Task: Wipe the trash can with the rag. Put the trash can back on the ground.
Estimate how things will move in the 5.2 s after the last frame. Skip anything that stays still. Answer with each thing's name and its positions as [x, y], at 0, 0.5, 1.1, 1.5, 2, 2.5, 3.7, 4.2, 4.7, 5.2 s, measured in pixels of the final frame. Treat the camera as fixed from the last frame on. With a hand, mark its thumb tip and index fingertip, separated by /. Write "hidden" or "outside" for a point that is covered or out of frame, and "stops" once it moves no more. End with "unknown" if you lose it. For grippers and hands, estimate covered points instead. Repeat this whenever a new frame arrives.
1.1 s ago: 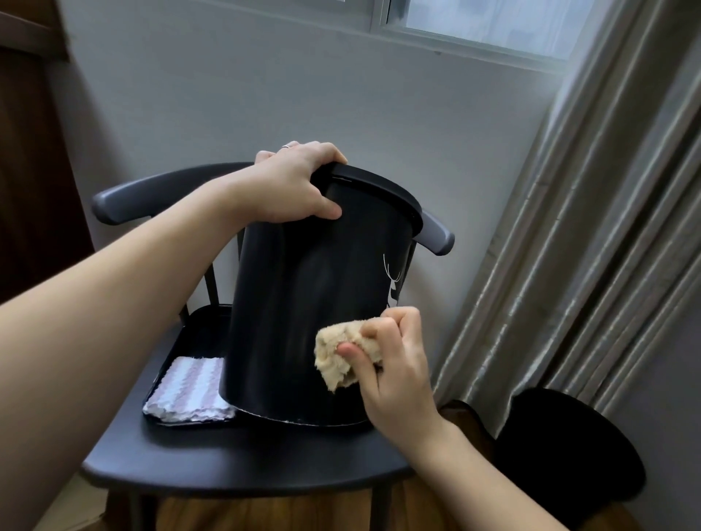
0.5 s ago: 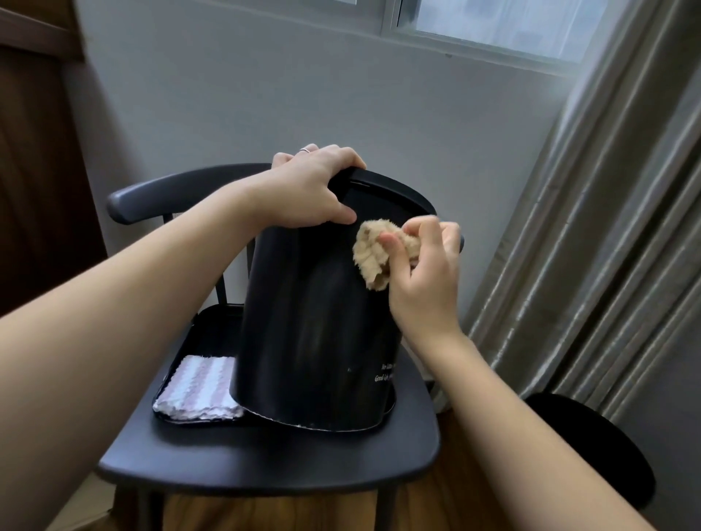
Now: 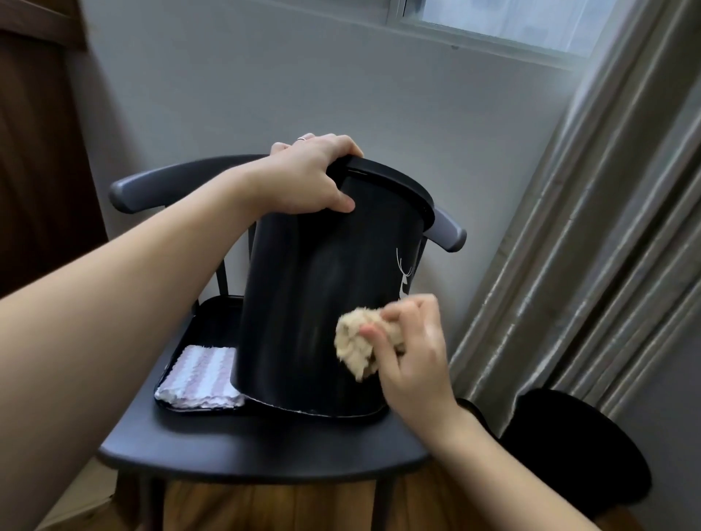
black trash can with deer print: [329, 288] [328, 286] [330, 289] [370, 334] [653, 461] [543, 474] [485, 441] [480, 439] [471, 441] [464, 446]
beige rag: [364, 340] [352, 382] [390, 379] [491, 402] outside [608, 502] [547, 490] [544, 493] [539, 494] [545, 473]
left hand: [352, 198]/[365, 159] [351, 200]/[365, 162] [356, 201]/[365, 164] [406, 221]/[420, 184] outside [558, 403]/[577, 390] [482, 479]/[490, 470] [472, 484]/[475, 474] [457, 481]/[459, 474] [525, 469]/[513, 429]
right hand: [370, 319]/[381, 319] [355, 356]/[369, 354] [394, 355]/[410, 361] [493, 391]/[517, 383] outside [608, 486]/[602, 469] [551, 479]/[547, 476] [546, 481]/[545, 478] [541, 479]/[540, 472] [547, 454]/[549, 454]

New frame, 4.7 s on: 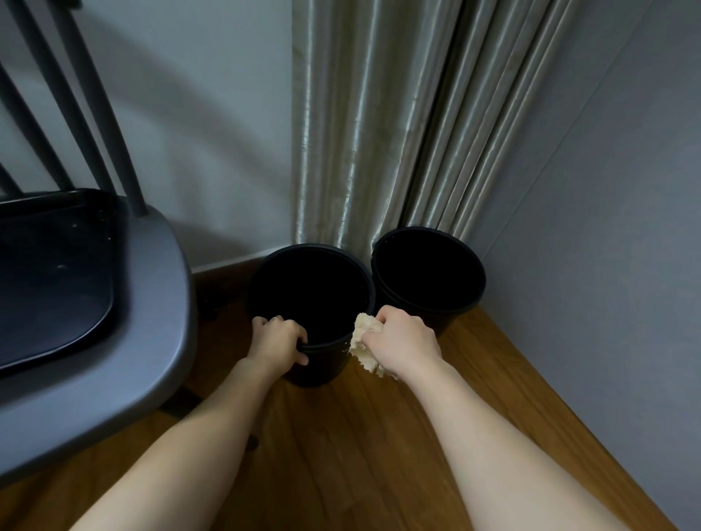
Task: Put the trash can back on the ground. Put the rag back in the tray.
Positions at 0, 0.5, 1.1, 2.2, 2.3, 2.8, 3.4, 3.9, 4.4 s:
black trash can with deer print: [312, 310] [293, 322] stops
beige rag: [368, 344] [367, 324] [253, 234] outside outside outside outside outside outside
left hand: [303, 354]/[306, 346] [349, 326]/[340, 286] [265, 208]/[245, 176] outside outside outside outside outside outside
right hand: [369, 329]/[371, 321] [366, 305]/[372, 302] [234, 163]/[274, 200] outside outside outside outside outside outside

